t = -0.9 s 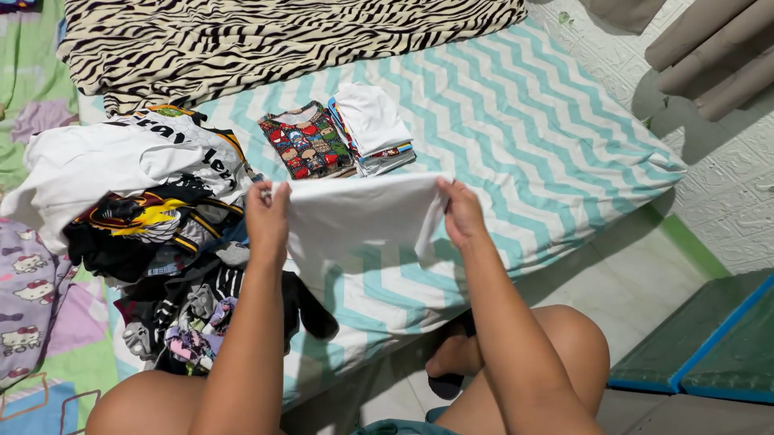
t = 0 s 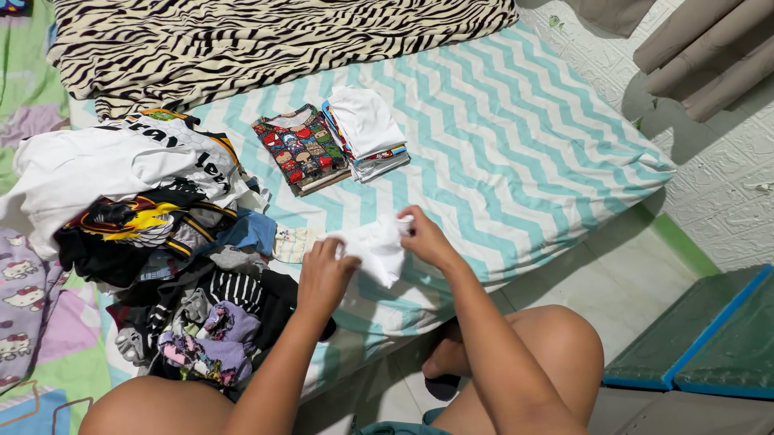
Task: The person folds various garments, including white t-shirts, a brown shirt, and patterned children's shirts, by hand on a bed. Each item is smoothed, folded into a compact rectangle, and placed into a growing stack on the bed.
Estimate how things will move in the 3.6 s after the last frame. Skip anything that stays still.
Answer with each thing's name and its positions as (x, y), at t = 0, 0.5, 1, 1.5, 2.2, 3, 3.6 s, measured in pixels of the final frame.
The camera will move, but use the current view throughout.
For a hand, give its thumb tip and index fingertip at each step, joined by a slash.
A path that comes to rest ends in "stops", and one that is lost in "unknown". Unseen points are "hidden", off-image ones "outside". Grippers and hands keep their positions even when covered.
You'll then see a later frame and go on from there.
small plain white garment: (376, 248) (359, 268) (371, 213) (361, 263) (375, 96) (367, 113) (367, 113)
white shirt with black lettering: (121, 162) (121, 162) (121, 162) (121, 162) (121, 162) (121, 162) (165, 169)
left hand: (352, 270)/(357, 266) (348, 232)/(350, 230) (350, 253)/(357, 245) (353, 287)/(336, 284) (362, 114)/(360, 89) (262, 161)/(257, 142) (197, 189)/(188, 183)
right hand: (405, 243)/(402, 219) (389, 254)/(396, 249) (419, 242)/(414, 236) (386, 263)/(406, 246) (401, 99)/(402, 93) (284, 161)/(283, 147) (221, 221)/(227, 190)

